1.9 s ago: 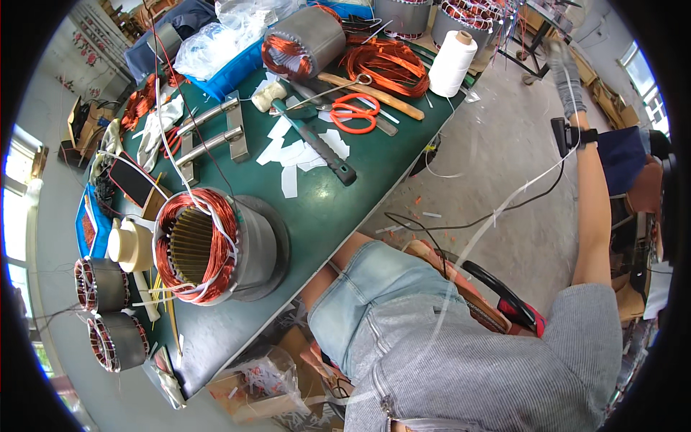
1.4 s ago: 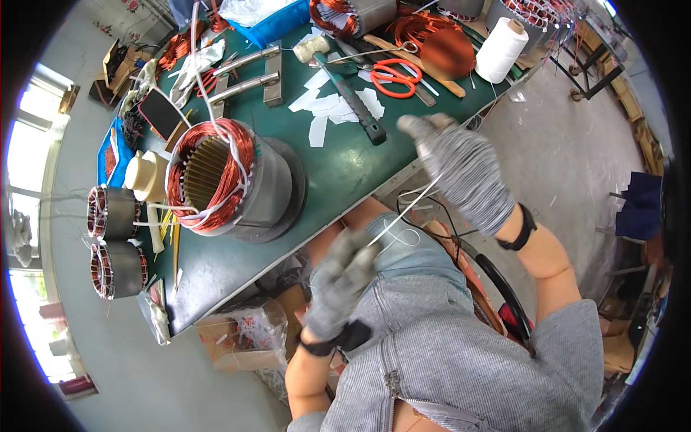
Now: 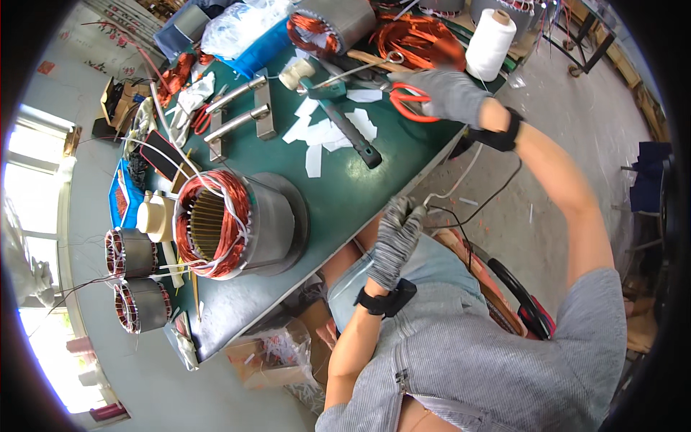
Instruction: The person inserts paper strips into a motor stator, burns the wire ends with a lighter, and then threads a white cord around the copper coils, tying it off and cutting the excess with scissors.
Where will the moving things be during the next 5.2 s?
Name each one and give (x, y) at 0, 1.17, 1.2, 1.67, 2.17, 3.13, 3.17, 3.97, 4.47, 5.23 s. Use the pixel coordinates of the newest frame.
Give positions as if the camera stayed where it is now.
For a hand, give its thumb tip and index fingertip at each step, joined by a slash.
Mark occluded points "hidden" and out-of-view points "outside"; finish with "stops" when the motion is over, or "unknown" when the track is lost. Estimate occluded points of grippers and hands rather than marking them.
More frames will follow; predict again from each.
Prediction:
white binding cord: (451, 190) (461, 195) (462, 195) (465, 181) (364, 183) (447, 185) (449, 186) (349, 259) (332, 260) (335, 262)
large red-handled scissors: (404, 98) (488, 203) (489, 203) (494, 194) (385, 91) stops
left hand: (419, 211)/(421, 214) (439, 206)/(442, 198) (441, 202)/(446, 194) (458, 204)/(459, 192) (357, 209)/(361, 203) (522, 346)/(573, 301) (518, 341)/(568, 296) (334, 277)/(344, 270) (335, 277)/(344, 266) (338, 276)/(341, 263)
right hand: (429, 108)/(404, 76) (500, 192)/(472, 202) (502, 193)/(472, 204) (511, 179)/(483, 194) (399, 139)/(390, 133) (488, 125)/(486, 120) (486, 126)/(485, 121) (360, 247)/(349, 246) (346, 261)/(338, 256) (343, 258)/(337, 255)

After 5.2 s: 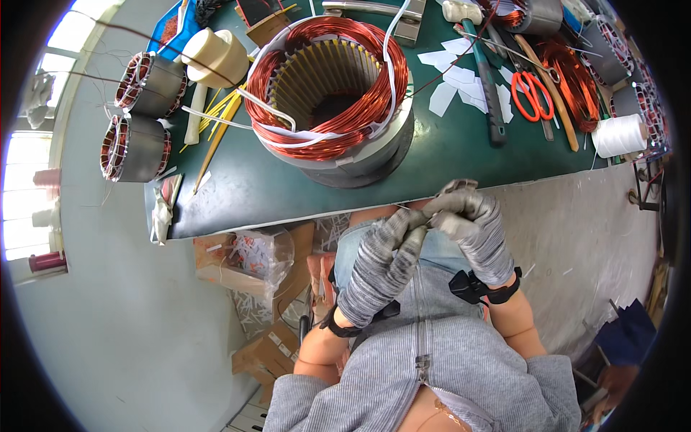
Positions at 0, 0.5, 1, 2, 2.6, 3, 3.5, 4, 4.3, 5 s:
white binding cord: (423, 216) (452, 223) (399, 278) (328, 232) (472, 233) (433, 212) (426, 207) (428, 230) (430, 230) (425, 238)
left hand: (418, 233)/(423, 219) (381, 259)/(394, 244) (341, 290)/(348, 274) (112, 247)/(102, 228) (421, 256)/(422, 265) (419, 226)/(428, 229) (420, 226)/(425, 225) (424, 240)/(427, 230) (427, 243)/(426, 231) (424, 240)/(420, 234)
right hand: (437, 218)/(431, 211) (552, 171)/(539, 159) (536, 218)/(529, 165) (553, 192)/(543, 179) (558, 173)/(548, 165) (461, 261)/(456, 234) (440, 239)/(442, 225) (441, 226)/(438, 220) (443, 229)/(439, 224) (435, 245)/(443, 225)

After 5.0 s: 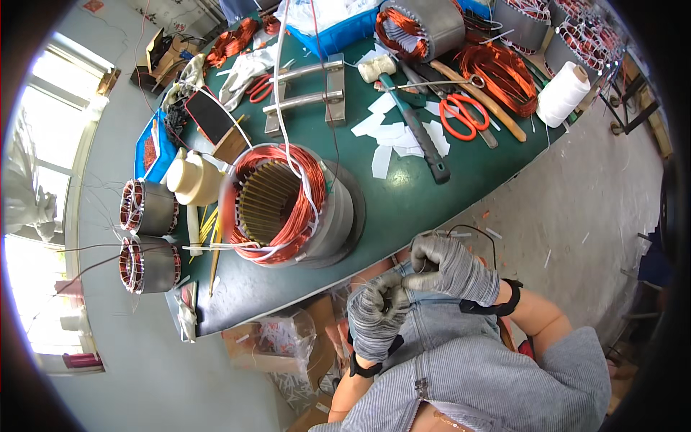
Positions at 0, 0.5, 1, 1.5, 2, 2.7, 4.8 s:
white binding cord: (401, 283) (397, 274) (393, 263) (389, 253) (389, 249) (389, 244) (378, 236)
red lighter: hidden hidden hidden (388, 48) (419, 242) (415, 221) (387, 230)
left hand: (401, 285)/(395, 281) (390, 281)/(391, 277) (383, 277)/(385, 271) (370, 267)/(370, 266) (397, 268)/(387, 232) (380, 252)/(376, 245) (373, 242)/(374, 235)
right hand: (411, 286)/(415, 266) (391, 81)/(387, 76) (389, 91)/(393, 82) (400, 66)/(400, 57) (410, 273)/(402, 252) (417, 231)/(408, 223) (393, 229)/(385, 223)

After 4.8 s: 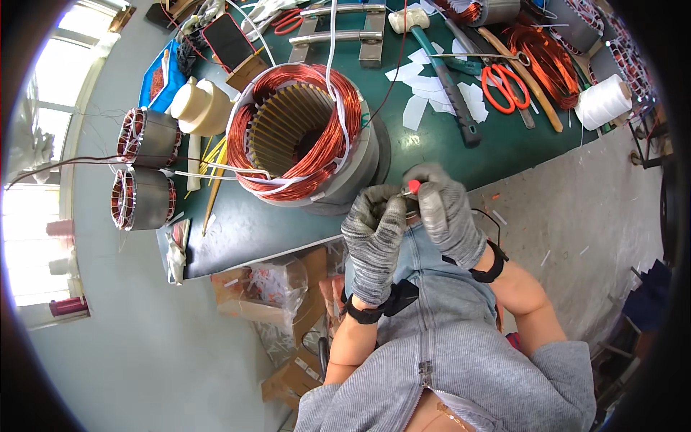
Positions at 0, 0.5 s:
white binding cord: (401, 194) (241, 295)
left hand: (395, 200)/(396, 192) (147, 347)/(127, 355)
right hand: (421, 188)/(410, 181) (560, 159)/(564, 118)

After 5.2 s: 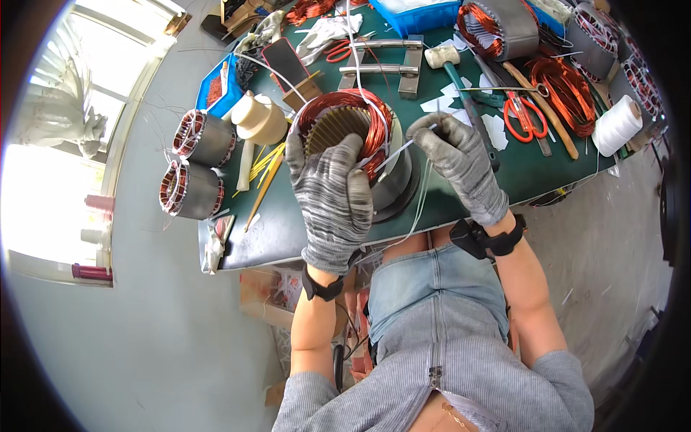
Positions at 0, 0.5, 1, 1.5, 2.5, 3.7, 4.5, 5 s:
white binding cord: (419, 211) (405, 204) (406, 185) (394, 221) (436, 228) (451, 199) (373, 160) (401, 180)
left hand: (357, 168)/(355, 141) (356, 180)/(354, 161) (352, 175)/(351, 149) (356, 176)/(353, 147) (363, 172)/(355, 147) (372, 199)/(382, 177) (383, 186)/(380, 175) (399, 201)/(392, 186)
right hand: (421, 136)/(416, 136) (396, 137)/(393, 132) (423, 207)/(419, 192) (392, 183)/(395, 168) (547, 280)/(547, 271) (524, 199)/(522, 192) (409, 184)/(397, 168) (418, 193)/(413, 183)

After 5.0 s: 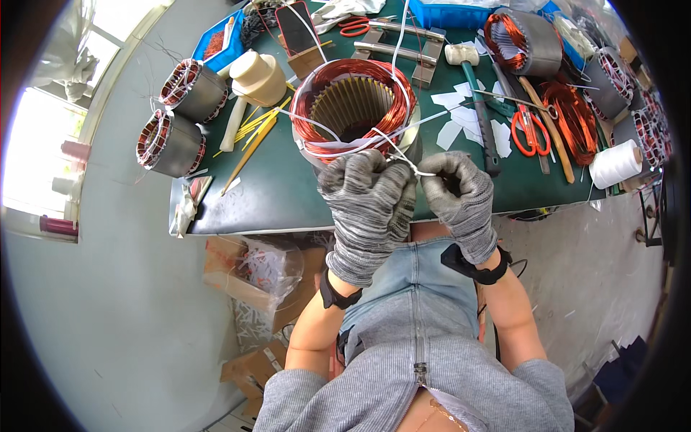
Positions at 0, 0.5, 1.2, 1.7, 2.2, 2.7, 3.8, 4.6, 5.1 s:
white binding cord: (408, 164) (408, 216) (409, 180) (409, 180) (372, 148) (383, 143) (364, 143) (374, 144) (370, 141)
left hand: (404, 185)/(402, 167) (404, 184)/(402, 172) (367, 158)/(371, 138) (348, 157)/(354, 139) (359, 158)/(359, 147) (360, 155)/(361, 144) (347, 149)/(351, 138) (349, 163)/(354, 151) (344, 152)/(350, 141)
right hand: (424, 180)/(422, 169) (438, 237)/(427, 224) (413, 160)/(406, 124) (401, 146)/(395, 123) (386, 150)/(382, 132) (399, 152)/(393, 129) (386, 143)/(384, 124) (396, 139)/(397, 123) (389, 139)/(398, 124)

